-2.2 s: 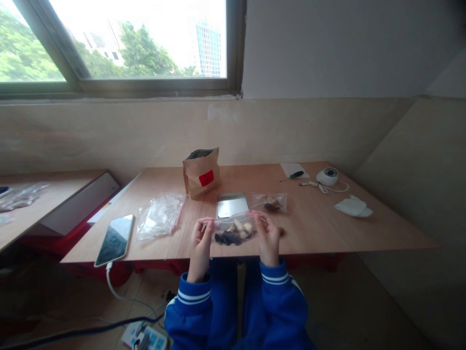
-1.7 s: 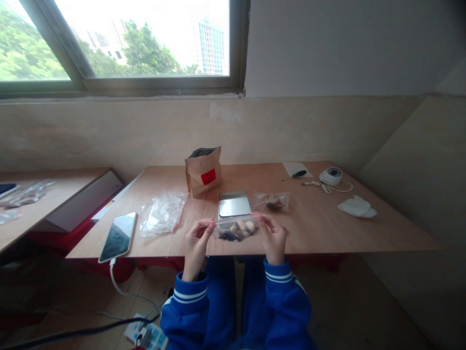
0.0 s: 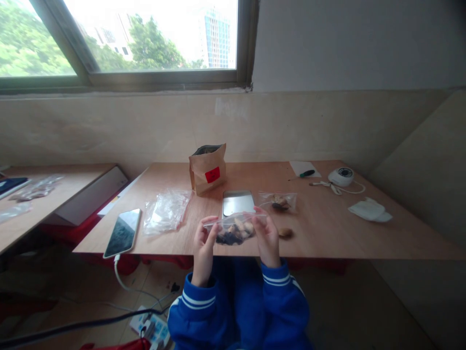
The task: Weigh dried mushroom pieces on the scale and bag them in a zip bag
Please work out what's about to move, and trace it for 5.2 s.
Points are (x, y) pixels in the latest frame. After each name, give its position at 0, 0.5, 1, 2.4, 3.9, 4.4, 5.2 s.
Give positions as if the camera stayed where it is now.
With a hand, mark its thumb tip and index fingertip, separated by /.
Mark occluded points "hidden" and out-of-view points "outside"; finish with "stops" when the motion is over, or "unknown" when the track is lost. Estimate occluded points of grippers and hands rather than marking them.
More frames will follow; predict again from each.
clear zip bag of dried mushrooms: (234, 229) (236, 232) (239, 233) (233, 237) (232, 238) (233, 237) (282, 207)
left hand: (215, 225)/(215, 220) (216, 226)/(214, 226) (219, 227)/(222, 223) (224, 229)/(224, 227) (231, 231)/(232, 232) (225, 226)/(230, 231) (195, 223)/(210, 224)
right hand: (254, 218)/(253, 210) (254, 221)/(252, 220) (259, 220)/(257, 217) (243, 227)/(240, 228) (238, 227)/(236, 229) (246, 224)/(237, 229) (297, 189)/(310, 192)

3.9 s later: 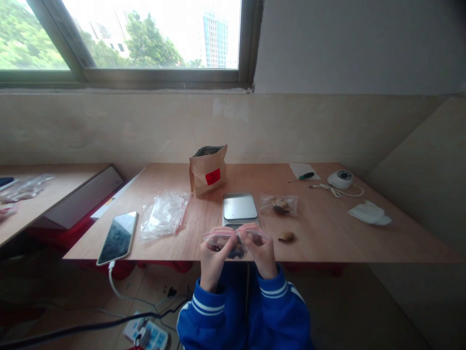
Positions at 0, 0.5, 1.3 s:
clear zip bag of dried mushrooms: (235, 244) (236, 243) (283, 210)
left hand: (235, 236)/(235, 237) (228, 231)/(232, 236) (196, 227)/(211, 228)
right hand: (241, 232)/(239, 234) (250, 229)/(240, 234) (299, 192)/(311, 195)

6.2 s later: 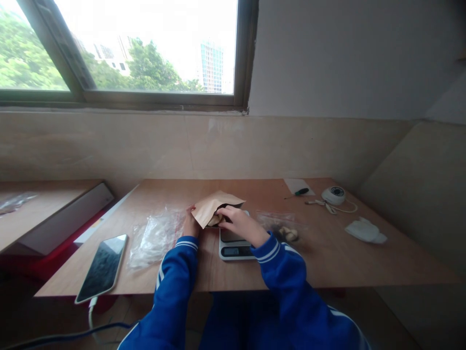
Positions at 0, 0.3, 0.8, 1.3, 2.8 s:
brown paper pouch with red label: (211, 207) (211, 208) (210, 198) (204, 190) (208, 197)
handful of dried mushroom pieces: hidden (217, 218) (234, 215) (234, 228) (238, 230)
right hand: (220, 225)/(213, 216) (224, 221)/(215, 216) (237, 222)/(235, 212) (240, 233)/(233, 227) (221, 194)/(210, 194)

